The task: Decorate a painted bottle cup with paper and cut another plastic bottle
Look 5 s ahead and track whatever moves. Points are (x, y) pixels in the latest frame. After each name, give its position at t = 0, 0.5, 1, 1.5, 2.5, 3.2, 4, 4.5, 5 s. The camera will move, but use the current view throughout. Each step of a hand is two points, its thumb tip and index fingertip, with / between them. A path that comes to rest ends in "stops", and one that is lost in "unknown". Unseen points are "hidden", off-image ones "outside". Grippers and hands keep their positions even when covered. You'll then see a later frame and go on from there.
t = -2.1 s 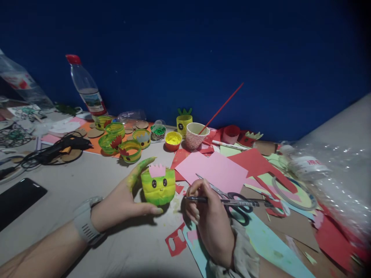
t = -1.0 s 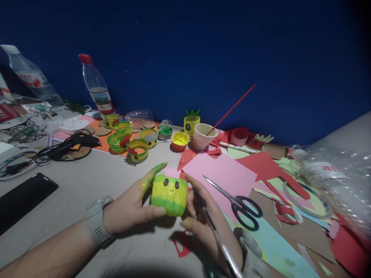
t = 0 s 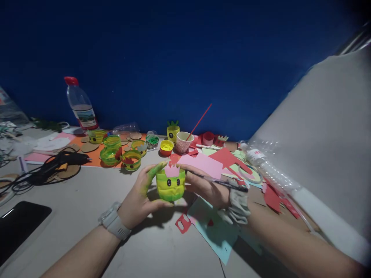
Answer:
green-yellow cup with pink paper crown: (171, 183) (165, 203) (195, 210) (191, 202) (164, 160) (154, 163) (151, 158) stops
clear pen with black cap: (217, 181) (205, 169) (242, 186) (258, 214) (178, 177) (173, 177) (240, 218) (237, 220) (226, 218)
left hand: (170, 201)/(164, 164) (165, 192)/(152, 156) (131, 173)/(143, 155) (134, 176)/(149, 160) (157, 201)/(161, 200) (157, 196)/(159, 198) (160, 181)/(157, 181) (160, 184)/(158, 182) (223, 243)/(212, 228)
right hand: (186, 173)/(175, 168) (176, 161)/(169, 163) (208, 161)/(198, 159) (219, 186)/(213, 175) (159, 170)/(167, 147) (152, 165)/(159, 147) (211, 177)/(204, 171) (207, 184)/(199, 178) (200, 184)/(199, 181)

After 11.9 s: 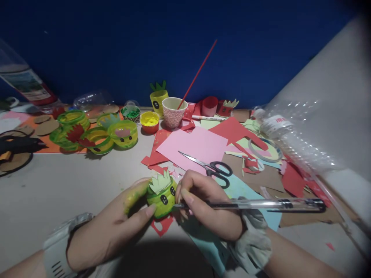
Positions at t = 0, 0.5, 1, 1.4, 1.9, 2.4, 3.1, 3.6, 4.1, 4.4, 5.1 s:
clear pen with black cap: (249, 205) (254, 206) (254, 208) (254, 209) (254, 210) (252, 209) (250, 204) (250, 201) (250, 196) (251, 176) (257, 182)
green-yellow cup with pale green paper crown: (162, 197) (163, 196) (162, 195) (163, 195) (163, 194) (164, 195) (164, 195) (165, 196) (165, 195) (161, 189) (12, 111)
left hand: (158, 204)/(167, 180) (160, 204)/(172, 193) (161, 205)/(174, 199) (161, 206)/(171, 206) (159, 207)/(157, 218) (160, 207)/(160, 216) (159, 208)/(166, 209) (159, 208)/(169, 206) (159, 209)/(165, 210) (154, 212)/(165, 218) (23, 118)/(25, 116)
right hand: (183, 193)/(188, 203) (183, 187)/(187, 199) (183, 185)/(186, 198) (183, 186)/(185, 198) (184, 186)/(186, 199) (183, 188)/(186, 200) (181, 186)/(186, 198) (183, 186)/(186, 198) (185, 184)/(188, 197) (203, 155)/(207, 170) (198, 160)/(200, 173)

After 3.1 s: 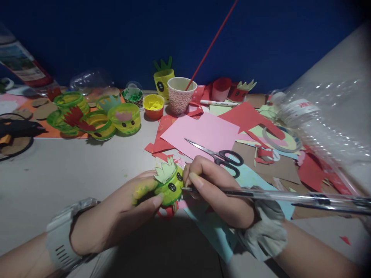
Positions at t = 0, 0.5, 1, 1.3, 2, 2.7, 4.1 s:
clear pen with black cap: (275, 196) (275, 193) (275, 187) (276, 164) (280, 171) (273, 171) (275, 174)
green-yellow cup with pale green paper crown: (169, 183) (170, 183) (170, 183) (166, 177) (6, 90) hidden (26, 100)
green-yellow striped cup with red paper crown: (71, 103) (71, 103) (71, 103) (71, 103) (71, 103) (63, 103) (129, 193)
left hand: (165, 196)/(171, 197) (165, 196)/(174, 194) (164, 196)/(171, 197) (159, 200)/(171, 207) (13, 97)/(16, 96) (67, 93)/(67, 96) (61, 200)/(97, 195)
right hand: (190, 174)/(194, 187) (192, 173)/(194, 187) (195, 172)/(197, 186) (216, 141)/(219, 157) (209, 146)/(210, 160) (205, 146)/(207, 161) (205, 149)/(207, 162)

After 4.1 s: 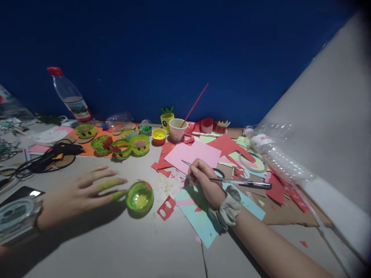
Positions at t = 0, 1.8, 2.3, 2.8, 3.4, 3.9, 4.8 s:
green-yellow striped cup with red paper crown: (140, 198) hidden (77, 152) (91, 150) (88, 147) (99, 135) (107, 131)

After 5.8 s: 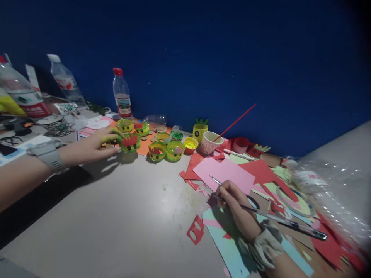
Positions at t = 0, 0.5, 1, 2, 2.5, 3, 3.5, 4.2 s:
clear pen with black cap: (270, 216) (276, 221) (271, 219) (270, 219) (273, 221) (272, 220) (276, 218) (275, 217)
green cup with red paper crown: (130, 143) (132, 141) (134, 142) (139, 145) stops
yellow-green cup with dark red paper crown: (157, 151) (157, 151) (157, 151) (152, 150) (146, 144) stops
left hand: (121, 149)/(124, 144) (123, 143)/(124, 136) (148, 154)/(155, 143) (147, 154)/(148, 145) (141, 148)/(138, 142) (167, 138)/(160, 130) (172, 140)/(165, 135) (168, 140)/(163, 138)

